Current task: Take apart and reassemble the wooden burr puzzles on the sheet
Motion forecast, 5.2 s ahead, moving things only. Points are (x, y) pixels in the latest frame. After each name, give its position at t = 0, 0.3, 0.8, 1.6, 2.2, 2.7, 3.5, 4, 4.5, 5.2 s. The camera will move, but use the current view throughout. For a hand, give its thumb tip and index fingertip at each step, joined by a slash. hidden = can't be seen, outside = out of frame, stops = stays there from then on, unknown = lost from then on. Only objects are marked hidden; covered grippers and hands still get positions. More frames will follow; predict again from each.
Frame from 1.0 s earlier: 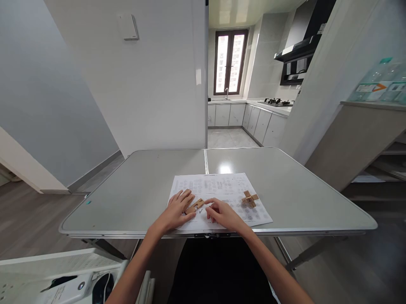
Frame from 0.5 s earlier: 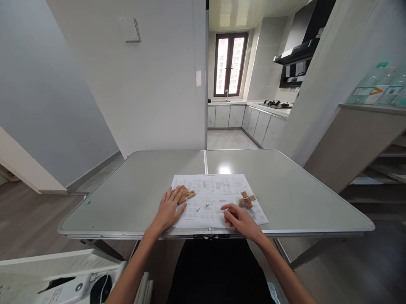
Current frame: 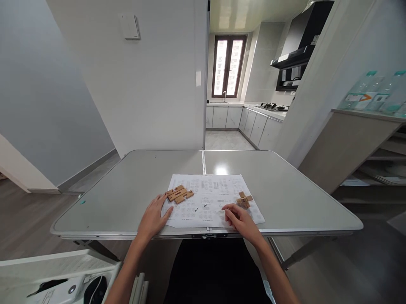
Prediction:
notched light wooden block: (244, 200) (244, 200) (244, 200) (244, 200) (244, 200) (243, 199) (231, 196) (209, 217) (209, 219) (208, 215)
notched light wooden block: (244, 200) (244, 200) (244, 200) (244, 200) (244, 200) (243, 199) (231, 196) (209, 216) (210, 219) (209, 215)
notched light wooden block: (244, 200) (244, 200) (244, 200) (244, 200) (244, 200) (243, 199) (231, 196) (210, 216) (211, 219) (210, 215)
left hand: (171, 207)/(167, 194) (170, 206)/(168, 197) (169, 206)/(166, 194) (170, 206)/(169, 200) (170, 207)/(172, 198) (170, 207)/(171, 198) (167, 205)/(168, 199) (212, 237)/(212, 202) (216, 234)/(210, 211) (212, 225)/(210, 208)
right hand: (226, 209)/(222, 211) (225, 208)/(222, 210) (225, 208)/(221, 211) (225, 208)/(221, 211) (227, 206)/(226, 207) (234, 201)/(240, 195) (230, 202)/(230, 202) (214, 232)/(212, 232) (216, 224)/(212, 220) (216, 220)/(215, 219)

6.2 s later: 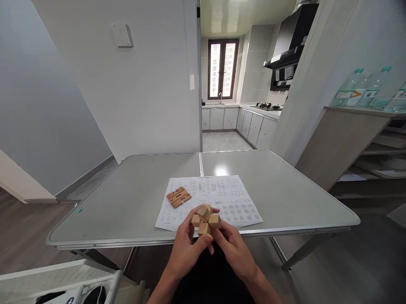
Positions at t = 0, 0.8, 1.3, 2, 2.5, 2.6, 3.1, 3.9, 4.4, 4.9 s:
notched light wooden block: (204, 220) (204, 235) (207, 225) (199, 212) (193, 202) (195, 203) (191, 204) stops
notched light wooden block: (206, 220) (207, 233) (207, 225) (209, 218) (212, 201) (212, 199) (198, 200) stops
notched light wooden block: (207, 220) (208, 234) (209, 225) (214, 216) (219, 201) (218, 199) (201, 198) (202, 202) stops
left hand: (210, 233)/(211, 209) (200, 254)/(215, 213) (213, 242)/(208, 202) (208, 219)/(201, 196) (201, 208)/(193, 193) (203, 210)/(196, 195) (197, 211)/(193, 195) (168, 199)/(165, 194) (167, 202)/(166, 200) (168, 202)/(167, 201)
right hand: (211, 226)/(206, 237) (208, 242)/(203, 255) (209, 233)/(206, 239) (208, 225)/(202, 228) (216, 208)/(211, 208) (215, 204)/(211, 205) (201, 199)/(205, 209) (216, 200)/(216, 205) (236, 202)/(235, 207) (238, 202)/(237, 206)

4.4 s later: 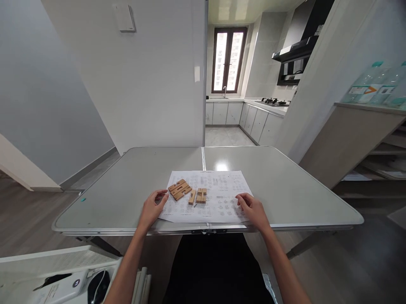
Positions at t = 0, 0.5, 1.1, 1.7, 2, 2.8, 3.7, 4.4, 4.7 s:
flat slotted wooden slat: (177, 186) (177, 186) (177, 186) (177, 186) (177, 186) (177, 185) hidden (181, 181) (186, 183)

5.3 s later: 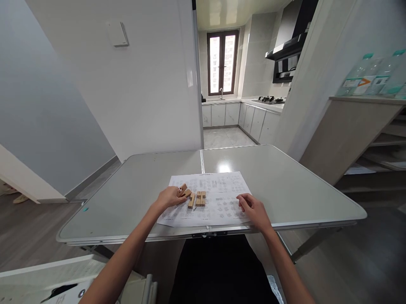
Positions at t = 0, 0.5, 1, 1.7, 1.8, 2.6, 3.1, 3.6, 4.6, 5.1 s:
flat wooden slat with open side notch: (187, 193) (184, 196) (181, 196) (194, 218) (200, 217) (208, 205) (207, 207) (206, 209) (206, 212) (203, 215)
flat slotted wooden slat: (182, 193) (180, 195) (179, 196) (190, 210) (194, 209) (194, 203) (193, 204) (193, 205) stops
left hand: (187, 199)/(179, 200) (184, 202)/(176, 204) (181, 202)/(175, 202) (199, 208)/(189, 213) (203, 210)/(197, 215) (196, 208)/(195, 196) (195, 211)/(191, 194) (194, 213)/(192, 196) (187, 211)/(193, 200) (191, 215)/(192, 199)
right hand: (238, 197)/(238, 202) (238, 196)/(237, 202) (239, 197)/(238, 202) (205, 204)/(204, 209) (202, 205)/(204, 213) (211, 202)/(212, 207) (211, 204)/(210, 212) (216, 204)/(212, 214) (217, 209)/(213, 216) (212, 214)/(209, 218)

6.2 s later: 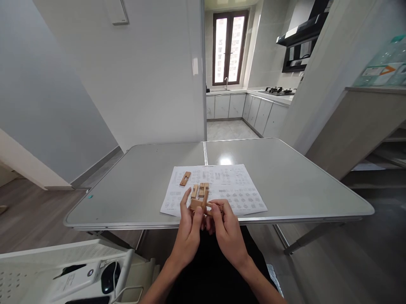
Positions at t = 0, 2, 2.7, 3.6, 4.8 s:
flat wooden slat with open side notch: (200, 205) (197, 212) (173, 198) (159, 197) (190, 205)
flat slotted wooden slat: (205, 202) (193, 214) (170, 207) (163, 207) (191, 215)
flat slotted wooden slat: (185, 178) (185, 178) (184, 180) (183, 199) (192, 219)
right hand: (213, 205)/(208, 209) (205, 205)/(201, 213) (184, 184)/(186, 173) (187, 208)/(187, 188) (192, 225)/(198, 200)

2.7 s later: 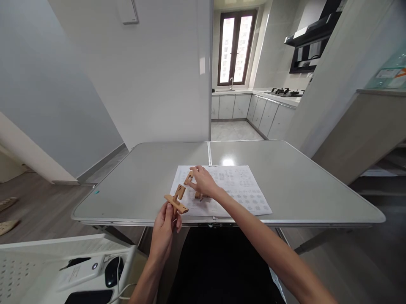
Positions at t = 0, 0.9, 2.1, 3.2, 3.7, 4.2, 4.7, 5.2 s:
flat wooden slat with open side notch: (179, 196) (167, 194) (198, 203) (251, 173) stops
flat slotted wooden slat: (176, 204) (170, 204) (198, 213) (252, 176) stops
flat slotted wooden slat: (189, 178) (191, 197) (199, 217) (252, 177) stops
notched light wooden block: (199, 190) (199, 190) (199, 190) (199, 190) (199, 190) (199, 191) (190, 187) (197, 191)
left hand: (175, 203)/(178, 207) (175, 208)/(163, 198) (199, 224)/(186, 197) (199, 226)/(201, 217) (198, 217)/(200, 212) (200, 197)/(198, 191) (190, 185)/(192, 189) (195, 187)/(200, 193)
right hand: (188, 183)/(190, 172) (194, 206)/(193, 187) (198, 223)/(203, 199) (247, 172)/(256, 173) (245, 177)/(254, 171) (209, 198)/(207, 183) (207, 197)/(210, 183) (202, 207)/(204, 183)

